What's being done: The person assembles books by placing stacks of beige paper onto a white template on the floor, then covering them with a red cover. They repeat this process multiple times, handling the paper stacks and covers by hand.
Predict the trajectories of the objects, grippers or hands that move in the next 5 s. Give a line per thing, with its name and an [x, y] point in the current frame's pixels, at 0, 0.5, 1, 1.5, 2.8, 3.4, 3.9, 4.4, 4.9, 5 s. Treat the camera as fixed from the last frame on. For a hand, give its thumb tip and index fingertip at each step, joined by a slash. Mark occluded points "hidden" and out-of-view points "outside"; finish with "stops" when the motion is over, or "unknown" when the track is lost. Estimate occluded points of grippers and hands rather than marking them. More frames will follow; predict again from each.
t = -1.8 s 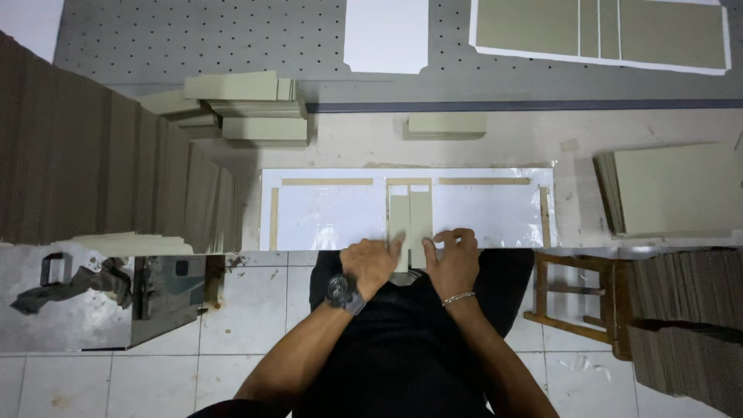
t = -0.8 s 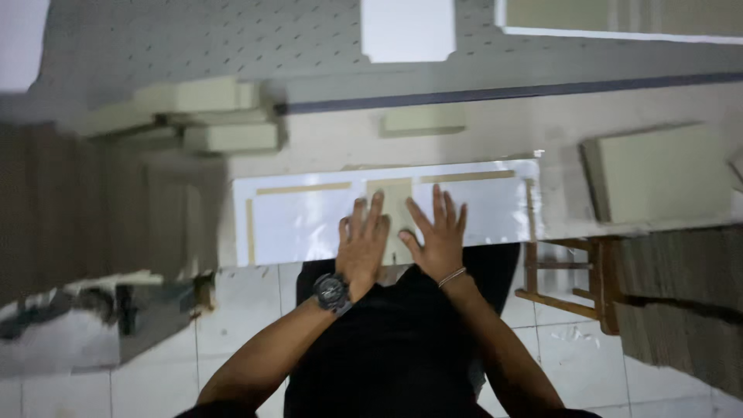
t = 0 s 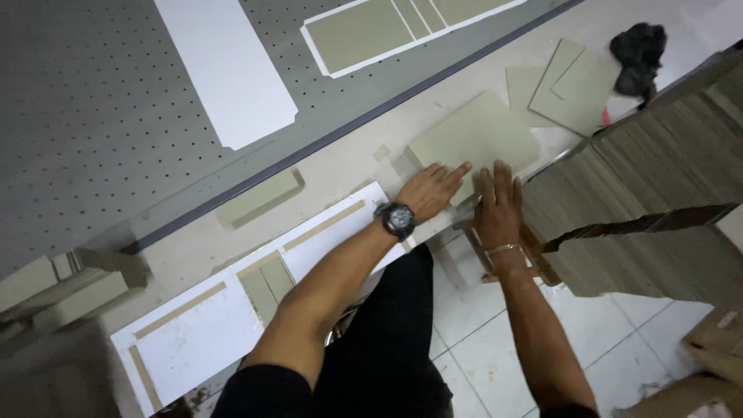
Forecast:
large beige cardboard panel: [476, 145] [530, 219] [604, 275] [360, 257] [320, 262] [338, 256] [334, 257] stops
large beige cardboard panel: hidden [482, 138] [479, 153] [193, 264] [215, 335] [187, 350] [194, 343] stops
left hand: [449, 196]/[461, 179] [465, 183]/[455, 138] [429, 153]/[436, 121] [235, 323]/[213, 300] [238, 348]/[258, 349] [214, 342]/[201, 335] [236, 309]/[217, 286] [178, 238]/[151, 221] [164, 201]/[127, 177] [168, 197]/[126, 169]
right hand: [481, 201]/[484, 168] [533, 249]/[526, 232] [569, 307]/[586, 299] [380, 277]/[387, 264] [237, 330]/[230, 294] [318, 247]/[314, 224] [309, 271]/[308, 243] [207, 187]/[216, 173] [159, 136]/[166, 143] [163, 132]/[171, 139]

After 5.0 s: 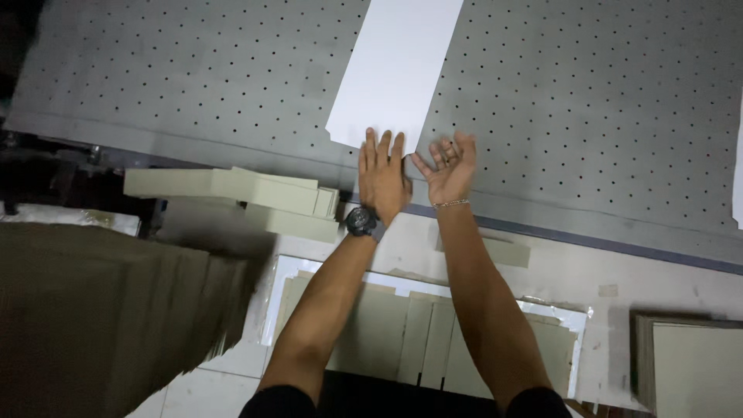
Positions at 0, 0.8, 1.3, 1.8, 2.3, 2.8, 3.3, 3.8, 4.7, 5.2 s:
red cover sheet with white back: [396, 64] [486, 262] outside outside [414, 416] [406, 396] [437, 379] [451, 372] [442, 377] [442, 390]
left hand: [404, 178]/[402, 135] [369, 309]/[381, 295] [245, 353]/[214, 345] [286, 299]/[268, 296] [291, 298]/[300, 280] [292, 293]/[300, 275] [292, 293]/[300, 275] [294, 292]/[300, 275] [334, 304]/[304, 276] [331, 302]/[303, 275]
right hand: [467, 135]/[455, 136] [503, 183]/[526, 138] [626, 221]/[648, 193] [640, 343]/[673, 332] [614, 357]/[619, 382] [601, 352]/[639, 368] [571, 337]/[604, 346] [559, 330]/[591, 341] [366, 316]/[392, 285] [518, 337]/[550, 315]

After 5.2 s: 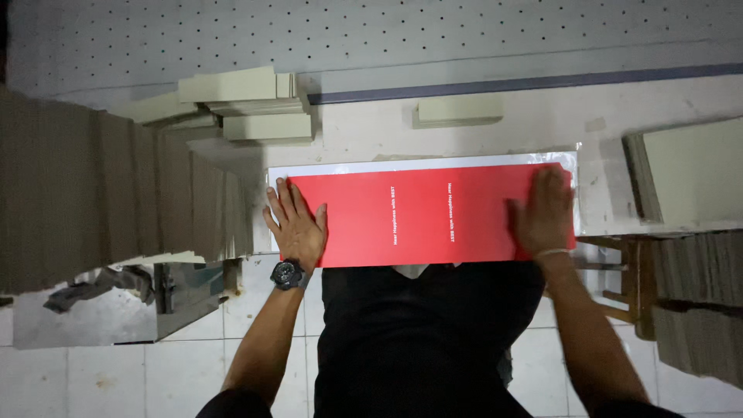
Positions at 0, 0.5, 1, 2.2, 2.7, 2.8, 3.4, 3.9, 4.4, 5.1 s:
narrow beige cardboard strip: hidden hidden hidden [438, 121] outside stops
narrow beige cardboard strip: hidden hidden hidden [464, 131] outside stops
large beige cardboard panel: hidden hidden hidden [581, 119] outside stops
large beige cardboard panel: hidden hidden hidden [343, 128] outside stops
red cover sheet with white back: [423, 216] [428, 218] [428, 219] [452, 97] outside stops
narrow beige cardboard strip: hidden hidden hidden hidden [460, 108] [460, 108] [561, 133] [472, 214] [439, 218] [442, 227]
narrow beige cardboard strip: hidden hidden hidden hidden hidden hidden [463, 109] [429, 119] [415, 220] [419, 229]
left hand: [326, 205]/[294, 187] [325, 207]/[292, 187] [326, 207]/[298, 185] [278, 140]/[265, 118] [308, 3]/outside [354, 35]/outside [459, 129]/[449, 97] [423, 147]/[417, 135] [415, 232]/[413, 252] [422, 274]/[421, 215]
right hand: [511, 197]/[538, 169] [390, 212]/[410, 179] [385, 212]/[406, 178] [650, 116]/[712, 118] [527, 81]/[530, 52] [477, 126]/[479, 91] [564, 153]/[564, 147] [472, 222]/[480, 221] [442, 232]/[457, 236] [432, 243]/[437, 212]

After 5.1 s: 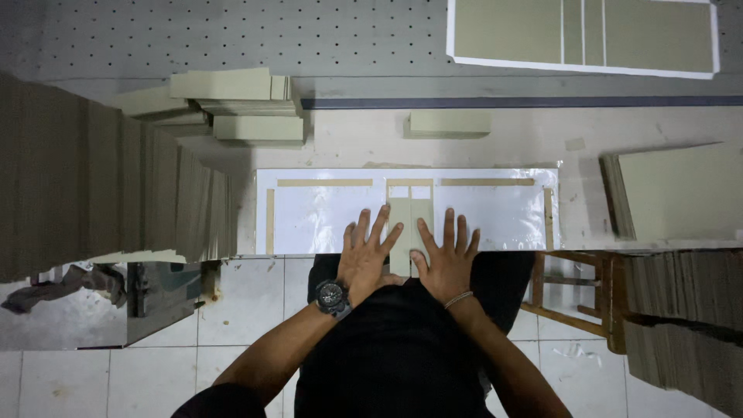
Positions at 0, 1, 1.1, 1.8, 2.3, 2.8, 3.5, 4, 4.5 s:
narrow beige cardboard strip: [421, 236] [425, 218] stops
narrow beige cardboard strip: [399, 237] [402, 218] stops
large beige cardboard panel: [683, 193] [683, 193] [683, 193] [706, 182] [704, 295] [714, 370] [515, 238] [495, 219] [493, 215]
large beige cardboard panel: hidden hidden hidden hidden [732, 191] [692, 196] [416, 158] [324, 224] [330, 223]
left hand: [400, 282]/[402, 223] [464, 244]/[459, 198] [524, 237]/[534, 202] [653, 250]/[666, 239] [682, 221]/[672, 175] [626, 231]/[642, 200] [369, 195]/[401, 183] [290, 263]/[316, 251] [304, 256]/[326, 245]
right hand: [412, 251]/[417, 221] [506, 229]/[536, 203] [573, 245]/[613, 223] [623, 251]/[668, 213] [687, 327]/[689, 305] [695, 399]/[682, 394] [499, 268]/[476, 259] [480, 249]/[461, 237] [395, 247]/[397, 215]

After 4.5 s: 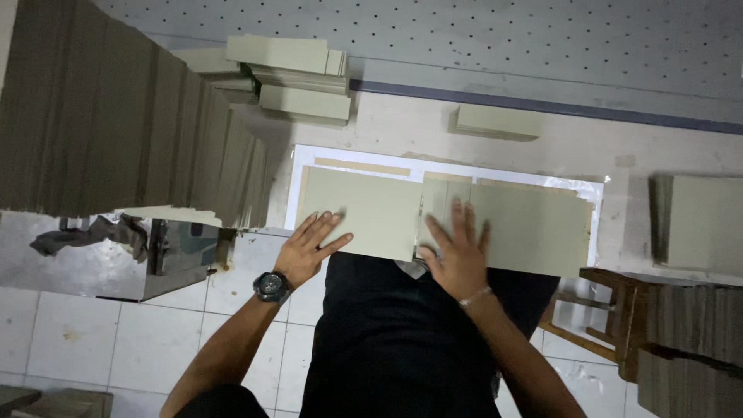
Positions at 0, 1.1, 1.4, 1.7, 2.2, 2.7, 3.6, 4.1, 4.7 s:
left hand: [329, 243]/[352, 235] [395, 221]/[393, 192] [415, 222]/[427, 199] [439, 241]/[439, 192] [437, 239]/[441, 190] [435, 240]/[440, 190] [396, 212]/[388, 182] [396, 213]/[393, 187] [397, 213]/[380, 186]
right hand: [420, 247]/[427, 215] [498, 226]/[533, 206] [494, 220]/[498, 200] [444, 231]/[457, 200] [444, 230]/[458, 199] [443, 230]/[458, 200] [425, 239]/[431, 209] [467, 222]/[494, 196] [491, 235]/[519, 210]

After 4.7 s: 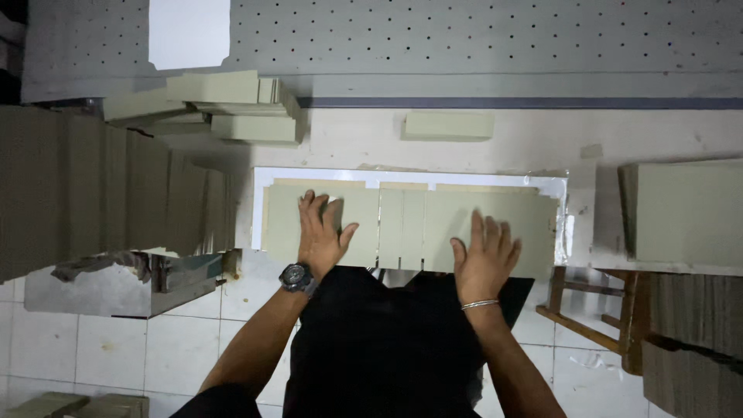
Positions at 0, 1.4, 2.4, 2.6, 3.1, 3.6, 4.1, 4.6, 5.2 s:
red cover sheet with white back: [189, 33] [189, 33] outside outside outside [410, 106] [383, 124] [460, 182] [429, 231]
left hand: [358, 224]/[337, 200] [355, 216]/[338, 197] [329, 70]/[324, 51] [335, 51]/[327, 31] [367, 63]/[372, 38] [247, 195]/[243, 182] [189, 206]/[165, 203] [244, 168]/[219, 170] [269, 200]/[275, 186]
right hand: [452, 238]/[477, 212] [428, 209]/[444, 181] [385, 17]/[374, 23] [400, 18]/[388, 22] [421, 55]/[445, 25] [458, 60]/[463, 31] [539, 77]/[563, 26] [682, 160]/[671, 166] [580, 224]/[588, 218]

